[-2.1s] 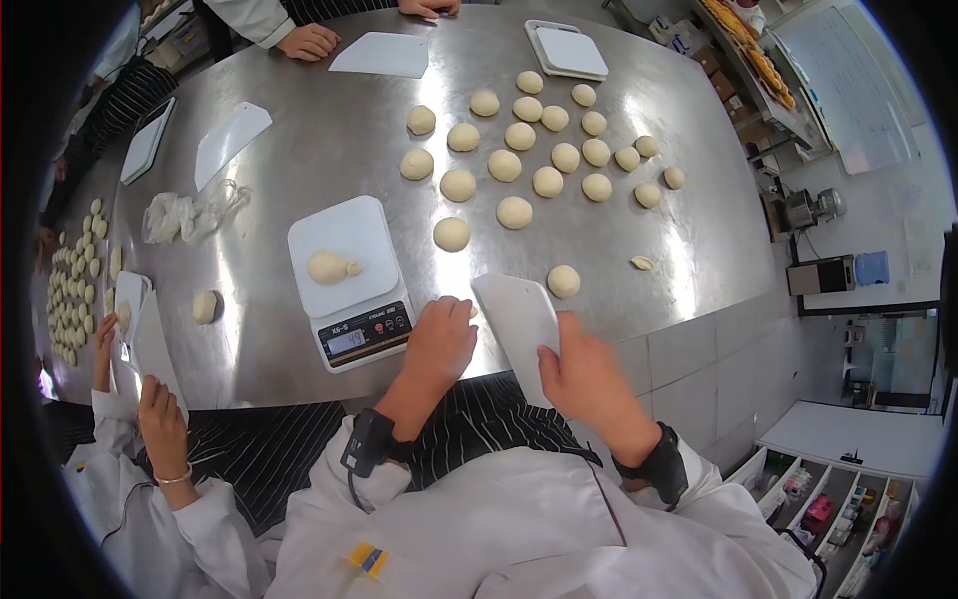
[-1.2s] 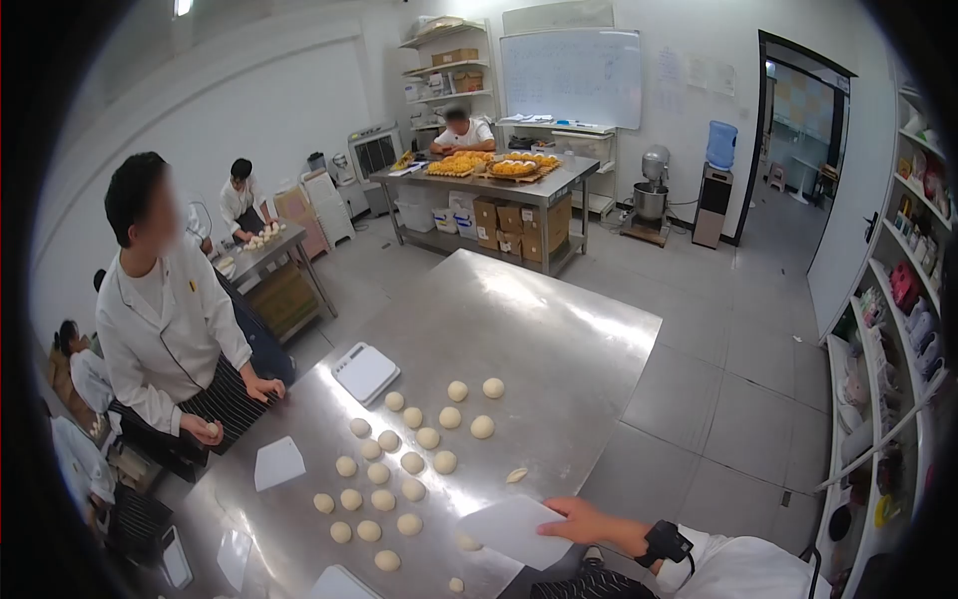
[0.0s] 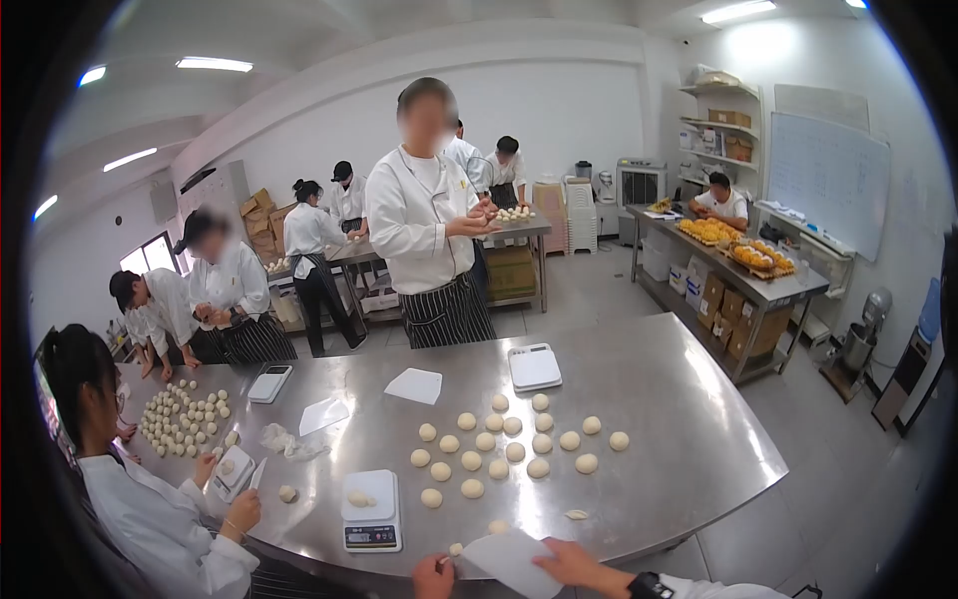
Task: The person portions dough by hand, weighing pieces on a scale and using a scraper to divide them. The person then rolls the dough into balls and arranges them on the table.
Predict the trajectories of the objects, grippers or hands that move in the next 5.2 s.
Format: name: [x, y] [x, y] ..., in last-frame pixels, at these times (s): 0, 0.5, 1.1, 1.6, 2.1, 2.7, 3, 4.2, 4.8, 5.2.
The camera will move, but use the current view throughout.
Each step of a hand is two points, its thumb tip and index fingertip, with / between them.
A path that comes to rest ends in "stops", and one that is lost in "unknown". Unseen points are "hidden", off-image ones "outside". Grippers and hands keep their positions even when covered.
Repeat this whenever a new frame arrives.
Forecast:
white plastic dough scraper: [512, 562] [492, 537] [447, 537] [445, 550] [432, 531] [462, 556] [452, 548] [498, 532] [532, 521] [658, 504]
dough portion: [359, 499] [359, 499] [359, 499] [359, 499] [359, 499] [359, 499] [359, 499] [363, 492] [356, 503] [431, 568]
left hand: [450, 564]/[445, 558] [454, 557]/[456, 551] [448, 564]/[448, 563] [441, 564]/[440, 564] [447, 566]/[441, 561] [390, 538]/[388, 534] [363, 498]/[360, 491] [371, 494]/[358, 479] [351, 489]/[351, 485] [426, 540]/[440, 551]
right hand: [532, 558]/[537, 548] [506, 542]/[516, 528] [453, 553]/[464, 545] [451, 558]/[459, 553] [437, 557]/[445, 549] [467, 560]/[475, 550] [459, 551]/[469, 541] [499, 538]/[508, 526] [538, 526]/[550, 512] [668, 499]/[682, 487]

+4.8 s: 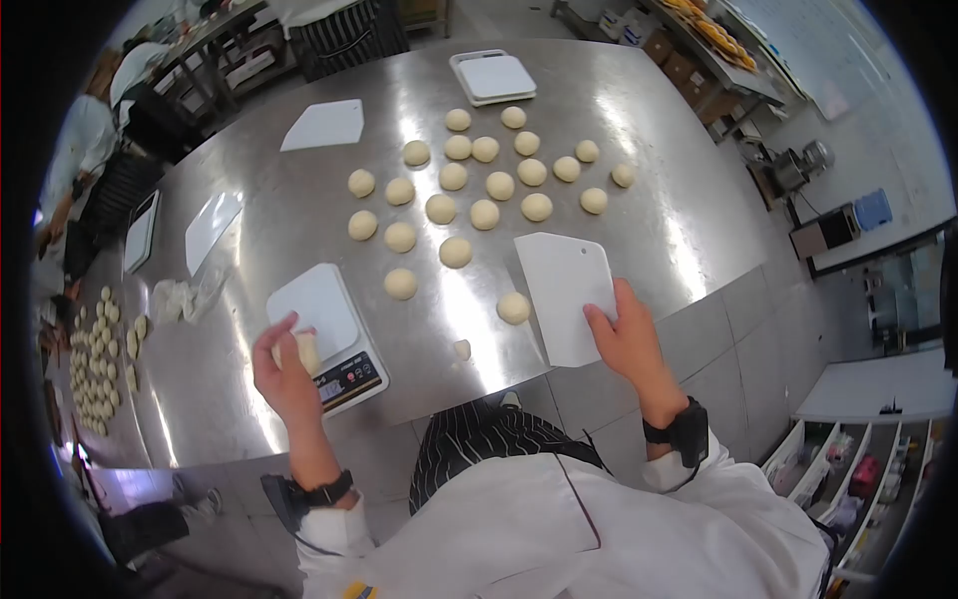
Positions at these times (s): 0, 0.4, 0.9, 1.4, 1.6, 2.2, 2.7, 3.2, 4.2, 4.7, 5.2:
white plastic dough scraper: [566, 295] [670, 263] [674, 253] stops
dough portion: [305, 352] [444, 401] [600, 354] [652, 297] [654, 290] [680, 251] [708, 272] [745, 283] [740, 286] hidden hidden
elongated dough scrap: [597, 272] [597, 272] [597, 272] [597, 272] [597, 272] [588, 242] [579, 217] [599, 183] [628, 134] stops
left hand: [290, 334]/[286, 325] [422, 361]/[448, 371] [561, 388]/[568, 352] [474, 351]/[465, 341] [468, 338]/[465, 328] [589, 290]/[589, 278] [592, 215]/[587, 202] [662, 55]/[665, 40] [640, 109]/[636, 98] [517, 297]/[505, 287] [529, 313]/[530, 305]
right hand: [594, 306]/[602, 282] [691, 261]/[700, 250] [580, 350]/[584, 338] [641, 282]/[642, 290] [639, 279]/[642, 284] [668, 249]/[671, 253] [700, 265]/[703, 268] [740, 271]/[742, 275] [736, 278]/[736, 279] [581, 304]/[584, 299] [571, 275]/[573, 272]

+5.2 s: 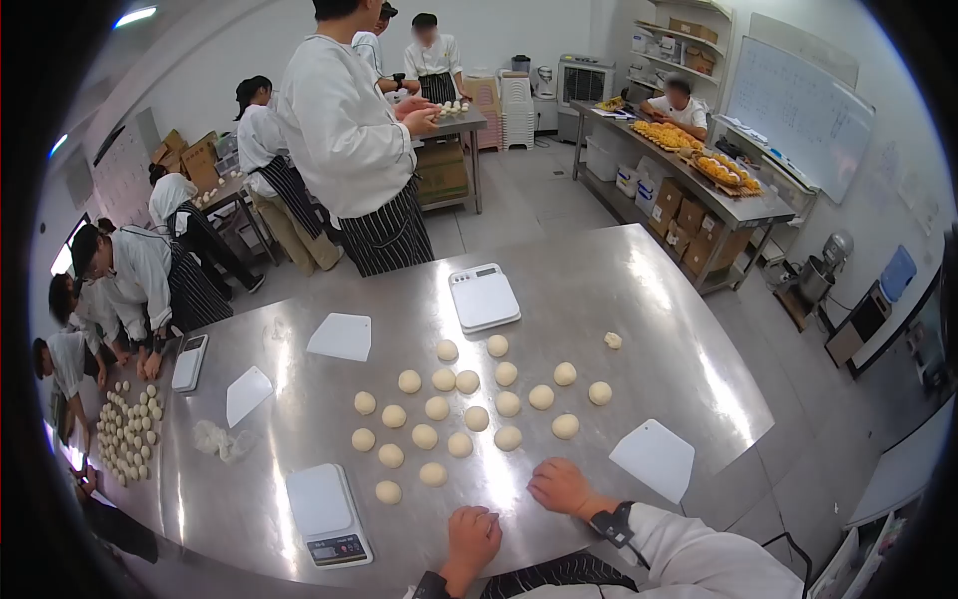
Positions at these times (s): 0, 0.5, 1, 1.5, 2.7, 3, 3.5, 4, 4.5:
left hand: [497, 524]/[496, 518] [494, 524]/[495, 521] [497, 524]/[496, 514] [637, 474]/[645, 455] [493, 528]/[486, 521] [492, 524]/[481, 511] [492, 524]/[493, 517] stops
right hand: [537, 493]/[539, 491] [549, 493]/[558, 492] [560, 500]/[558, 496] [567, 501]/[564, 498] [539, 497]/[543, 492] [542, 520]/[546, 517] [536, 508]/[541, 505] [548, 504]/[552, 501] [537, 516]/[542, 514]

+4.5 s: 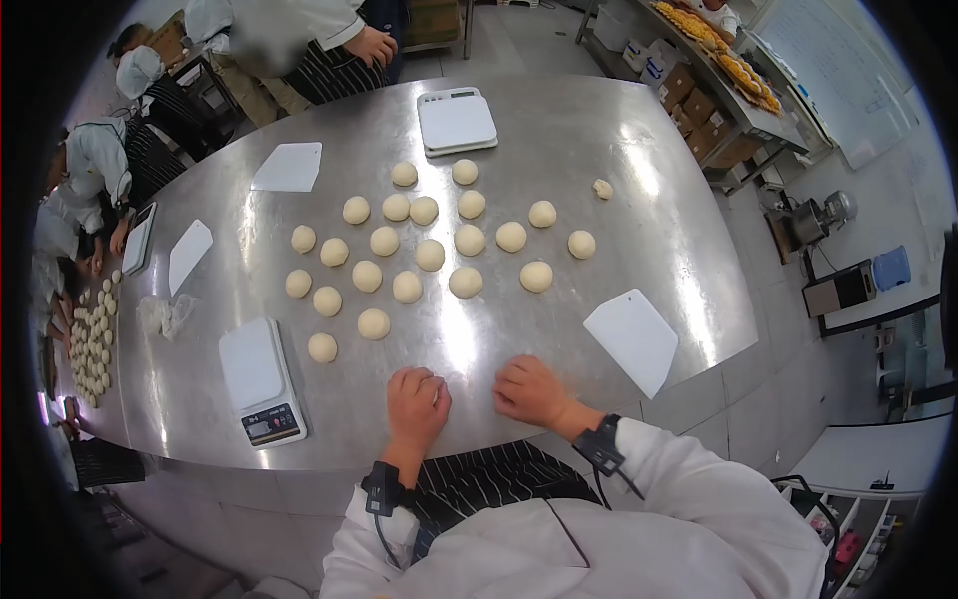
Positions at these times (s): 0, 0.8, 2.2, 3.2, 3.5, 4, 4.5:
left hand: [441, 388]/[441, 384] [426, 435]/[385, 390] [417, 383]/[412, 384] [420, 400]/[415, 396] [460, 425]/[455, 421] [470, 418]/[461, 419] [456, 409]/[453, 406]
right hand: [492, 389]/[497, 387] [542, 405]/[548, 349] [503, 386]/[503, 369] [503, 389]/[502, 377] [503, 387]/[503, 378] stops

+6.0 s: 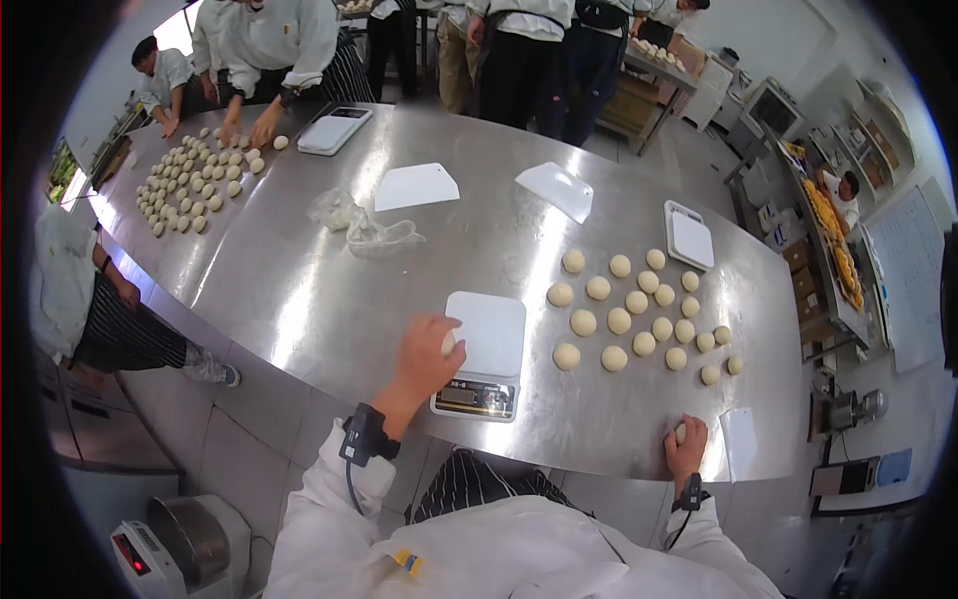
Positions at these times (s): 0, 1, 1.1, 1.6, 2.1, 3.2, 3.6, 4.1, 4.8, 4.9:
dough portion: [681, 433] [684, 429] [684, 430] [477, 344] [481, 336] [614, 230] hidden hidden [601, 234] [601, 234]
round dough ball: [448, 341] [468, 352] [469, 354] [396, 344] [389, 357] [540, 258] hidden hidden [537, 261] [537, 261]
round dough ball: [733, 365] [733, 365] [733, 365] [733, 365] [733, 365] [733, 365] [733, 365] [734, 365] [700, 398] [694, 404]
round dough ball: [654, 259] [654, 259] [654, 259] [654, 259] [654, 259] [654, 259] [654, 259] [684, 253] hidden hidden
left hand: [462, 347]/[460, 330] [472, 366]/[473, 338] [472, 365]/[475, 342] [401, 349]/[400, 329] [399, 367]/[392, 338] [549, 266]/[559, 242] [659, 255]/[658, 241] [692, 264]/[695, 251] [620, 435]/[627, 431] [617, 427]/[624, 422]
right hand: [673, 435]/[685, 417] [673, 437]/[684, 420] [675, 438]/[683, 423] [485, 367]/[477, 335] [498, 360]/[499, 327] [621, 254]/[628, 237] [748, 364]/[755, 357] [734, 372]/[739, 355] [640, 445]/[644, 436] [640, 431]/[644, 423]

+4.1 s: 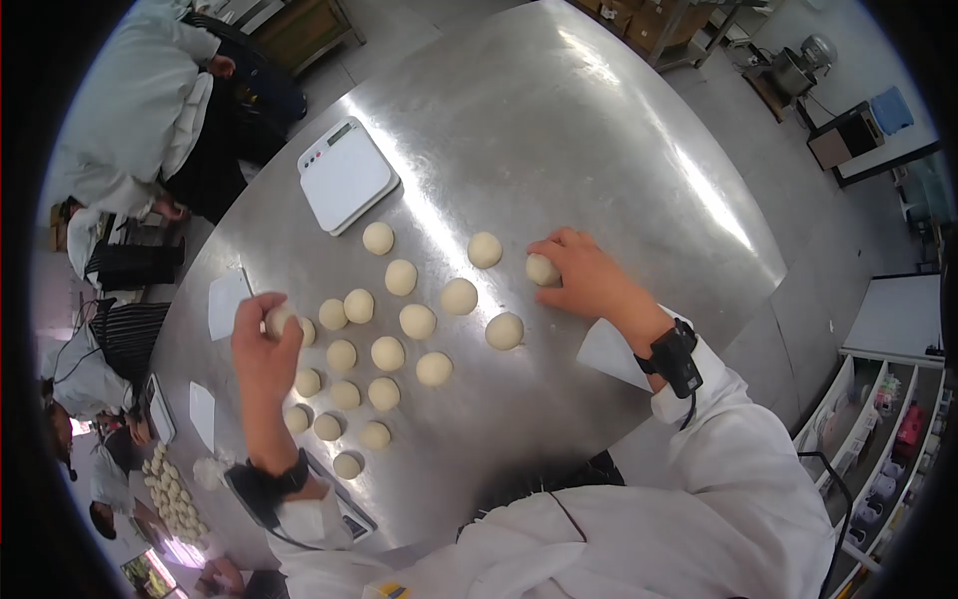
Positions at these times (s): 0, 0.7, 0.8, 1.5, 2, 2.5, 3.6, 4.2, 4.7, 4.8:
round dough ball: [542, 268] [518, 369] [515, 383] [492, 467] hidden hidden hidden [337, 517] [394, 496] [394, 496]
round dough ball: [278, 320] hidden hidden hidden hidden hidden hidden [293, 513] [293, 509] [291, 504]
left hand: [291, 325]/[281, 300] [455, 482]/[452, 482] [444, 479]/[441, 479] [448, 493]/[445, 493] [439, 481]/[432, 480] [464, 489]/[456, 485] [428, 511]/[418, 507] [275, 512]/[268, 503] [299, 515]/[279, 506] [298, 506]/[278, 497]
right hand: [544, 289]/[536, 253] [481, 479]/[475, 473] [472, 463]/[465, 459] [482, 471]/[481, 467] [492, 441]/[490, 436] [511, 458]/[507, 453] [443, 459]/[447, 446] [331, 535]/[322, 521] [394, 509]/[377, 503] [393, 509]/[376, 503]

